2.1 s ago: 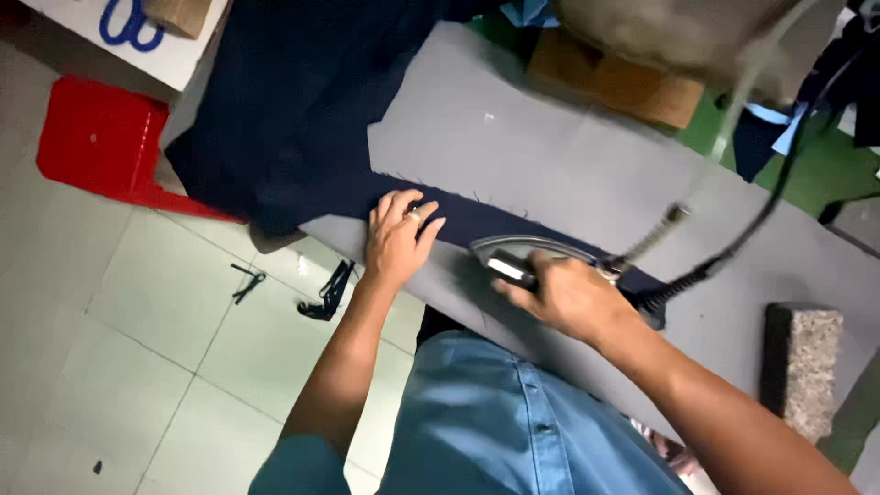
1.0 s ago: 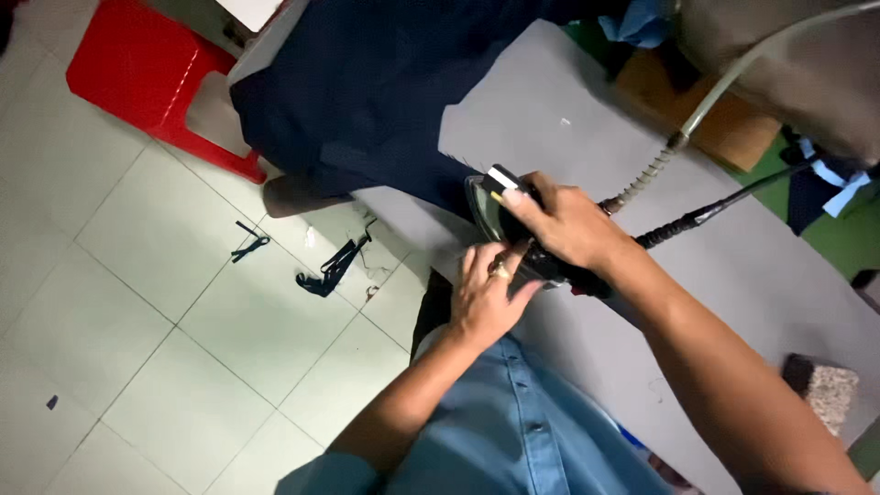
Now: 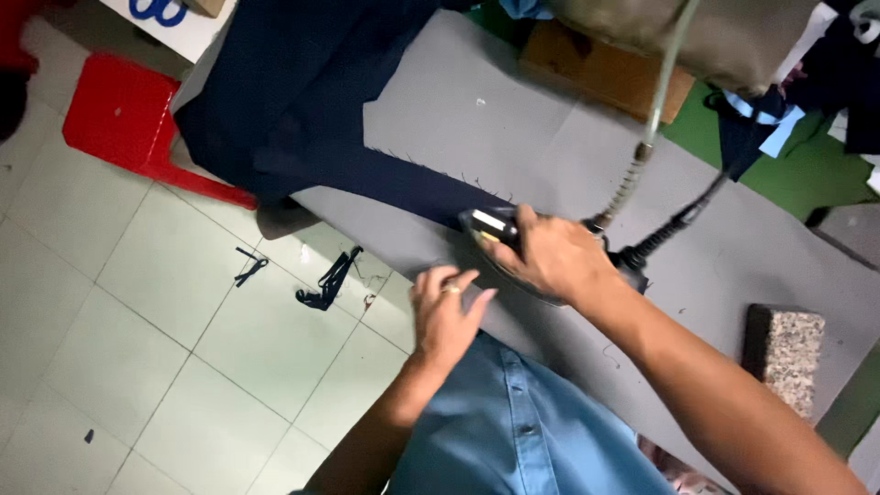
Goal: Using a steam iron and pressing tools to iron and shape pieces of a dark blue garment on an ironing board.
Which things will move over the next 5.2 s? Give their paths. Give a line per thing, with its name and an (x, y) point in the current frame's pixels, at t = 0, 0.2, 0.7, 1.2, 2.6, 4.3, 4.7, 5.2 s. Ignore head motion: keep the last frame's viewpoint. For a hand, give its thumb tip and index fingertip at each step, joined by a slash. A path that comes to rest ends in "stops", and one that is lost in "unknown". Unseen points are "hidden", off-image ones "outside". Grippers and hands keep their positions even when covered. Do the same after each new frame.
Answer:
black steam iron: (547, 256) (558, 259) (506, 225) (471, 204) (634, 308) (708, 199) stops
long dark blue fabric strip: (437, 197) (437, 197) (437, 197) (437, 197) (437, 197) (212, 129) (507, 297) (504, 288)
left hand: (490, 295)/(471, 277) (430, 281)/(420, 275) (347, 243)/(343, 239) (339, 235)/(334, 226) (457, 248)/(446, 199) (121, 74)/(126, 60) (528, 270)/(534, 265) (489, 313)/(481, 280)
right hand: (487, 245)/(522, 230) (507, 253)/(541, 241) (452, 211)/(488, 202) (418, 174)/(456, 175) (606, 294)/(639, 287) (703, 145)/(729, 169) (604, 261)/(625, 215) (717, 326)/(725, 320)

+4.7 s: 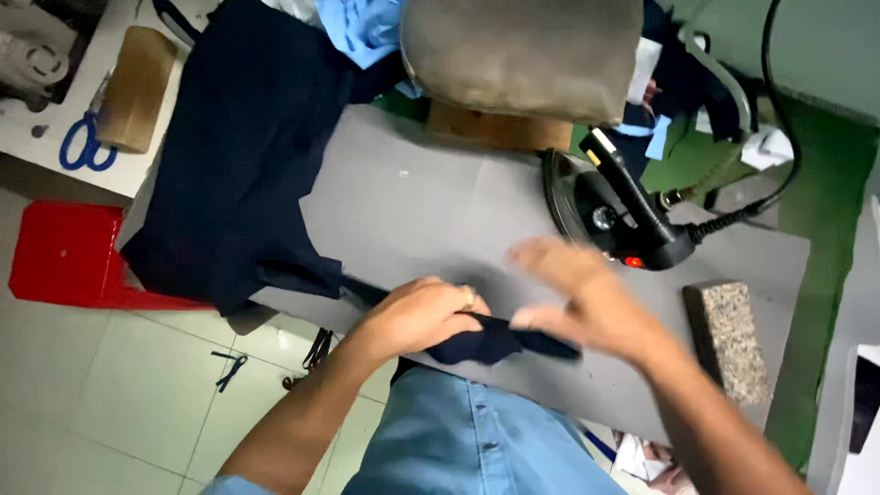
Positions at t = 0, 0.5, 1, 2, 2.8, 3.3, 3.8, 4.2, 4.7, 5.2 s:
long dark blue fabric strip: (474, 340) (493, 336) (422, 279) (407, 268) (409, 266) (399, 268) (392, 267) (383, 265) (394, 270) (403, 272)
left hand: (472, 319)/(479, 311) (448, 369)/(435, 338) (278, 175)/(276, 200) (473, 300)/(479, 281) (474, 297)/(475, 296) (471, 298)/(468, 289) (445, 286)/(436, 279) (437, 286)/(431, 278) (453, 303)/(452, 296) (463, 329)/(490, 303)
right hand: (530, 297)/(538, 252) (630, 332)/(638, 324) (498, 364)/(496, 341) (531, 320)/(540, 303) (514, 314)/(524, 295) (520, 318)/(532, 318) (526, 316)/(538, 316) (527, 315)/(540, 316) (536, 316)/(545, 317) (617, 232)/(639, 215)

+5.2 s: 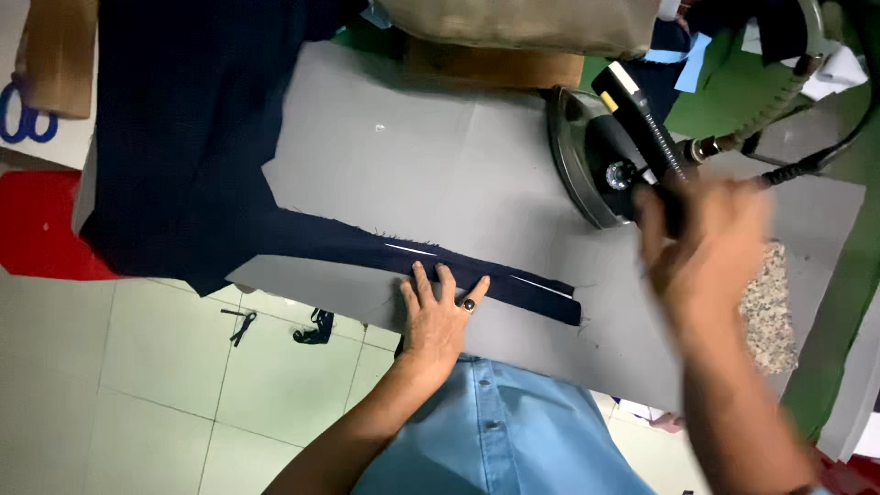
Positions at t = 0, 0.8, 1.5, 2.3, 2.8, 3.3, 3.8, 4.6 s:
black steam iron: (626, 162) (599, 345) (513, 290) (614, 322) (508, 293) (499, 308) (433, 268) (396, 262)
long dark blue fabric strip: (385, 253) (381, 252) (357, 252) (390, 262) (386, 258) (367, 253) (335, 247) (290, 264)
left hand: (458, 306)/(487, 279) (460, 313)/(486, 279) (329, 251)/(345, 244) (394, 267)/(385, 254) (387, 252)/(371, 253) (363, 254)/(350, 245) (320, 240)/(313, 235) (554, 355)/(534, 308)
right hand: (635, 203)/(665, 183) (564, 356)/(606, 338) (453, 308)/(504, 291) (603, 347)/(606, 322) (452, 330)/(489, 297) (434, 342)/(479, 311) (362, 301)/(403, 270) (314, 274)/(364, 244)

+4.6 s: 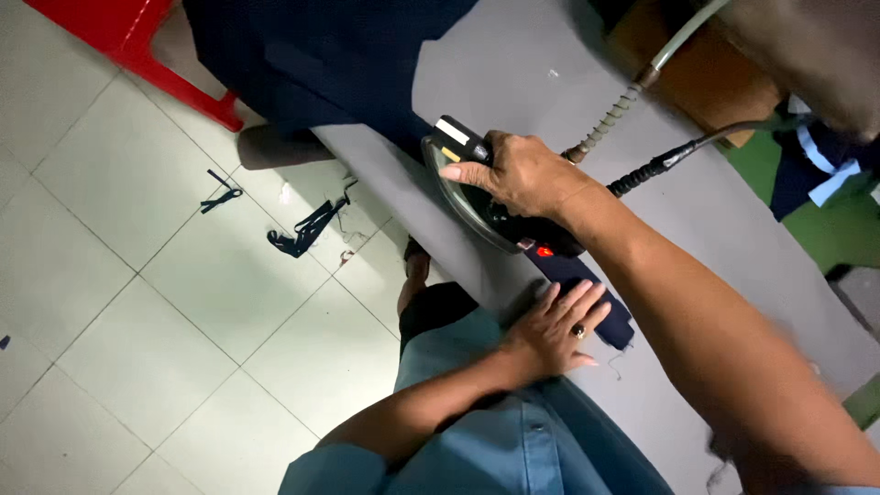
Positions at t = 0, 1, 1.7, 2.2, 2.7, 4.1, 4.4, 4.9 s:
black steam iron: (502, 199) (534, 225) (534, 225) (532, 224) (533, 223) (570, 253) (592, 278) (600, 286)
long dark blue fabric strip: (419, 140) (454, 167) (455, 164) (451, 168) (451, 168) (480, 201) (636, 214) (636, 214)
left hand: (597, 359)/(605, 309) (598, 368)/(598, 318) (607, 385)/(621, 335) (551, 292)/(530, 267) (534, 260)/(512, 244) (645, 408)/(646, 360) (590, 415)/(589, 411) (474, 235)/(474, 220)
right hand: (449, 160)/(491, 164) (607, 320)/(619, 313) (608, 222)/(613, 220) (501, 200)/(522, 197) (499, 202)/(517, 203) (530, 243)/(578, 238) (560, 268)/(608, 261) (575, 259)/(615, 274)

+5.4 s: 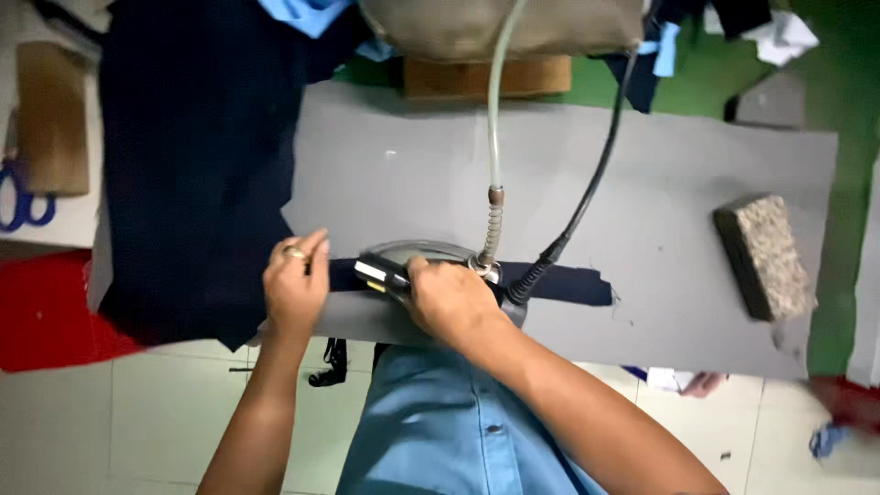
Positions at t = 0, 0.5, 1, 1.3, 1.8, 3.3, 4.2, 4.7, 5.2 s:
black steam iron: (440, 282) (560, 321) (567, 322) (558, 310) (575, 328) (565, 286) (747, 185) (736, 185) (736, 185)
speckled granite block: (765, 257) (765, 257) (765, 257) (765, 257) (763, 261) (428, 269) (556, 284) (563, 287) (557, 277)
left hand: (332, 246)/(332, 235) (471, 233)/(476, 229) (530, 198)/(528, 196) (581, 182)/(576, 181) (716, 280)/(797, 256) (441, 301)/(467, 262) (574, 313)/(585, 275) (574, 313)/(617, 269) (572, 307)/(608, 266)
right hand: (423, 291)/(426, 285) (561, 334)/(563, 325) (587, 325)/(579, 319) (572, 309)/(563, 300) (564, 327)/(558, 318) (558, 282)/(578, 265) (792, 144)/(816, 153) outside (858, 195)/outside

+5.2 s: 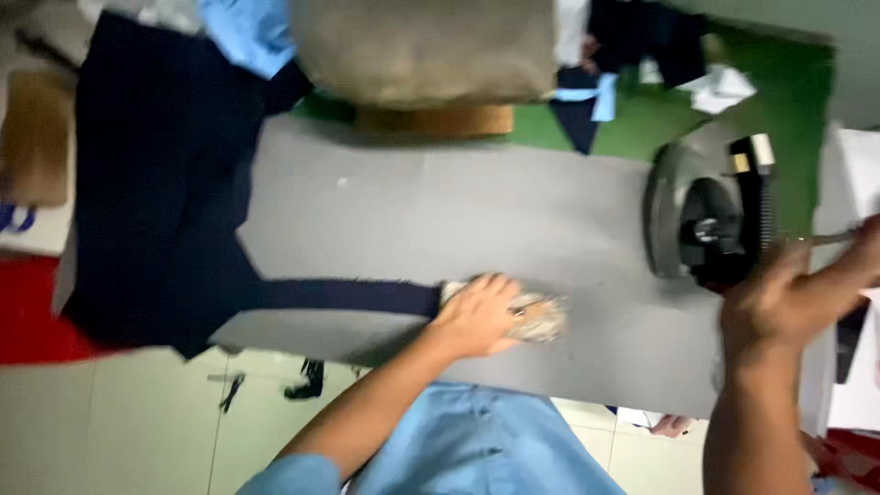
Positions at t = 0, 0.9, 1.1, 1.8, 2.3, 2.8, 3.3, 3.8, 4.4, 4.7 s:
long dark blue fabric strip: (344, 294) (417, 311) (501, 328) (518, 325) (482, 321) (473, 320) (473, 321) (492, 322) (524, 327) (522, 326)
speckled granite block: (503, 313) (512, 225) stops
left hand: (516, 345)/(549, 307) (400, 358)/(387, 316) (481, 373)/(482, 341) (357, 315)/(348, 290) (337, 310)/(336, 295) (332, 307)/(334, 300) (336, 308)/(339, 299) (384, 310)/(387, 300) (382, 306)/(376, 297) (384, 309)/(373, 302)
right hand: (750, 256)/(803, 224) (579, 338)/(588, 329) (662, 368)/(681, 349) (416, 318)/(423, 299) (365, 321)/(371, 306) (359, 314)/(365, 306) (368, 311)/(373, 298) (453, 319)/(460, 300) (449, 311)/(458, 302) (447, 309)/(457, 301)

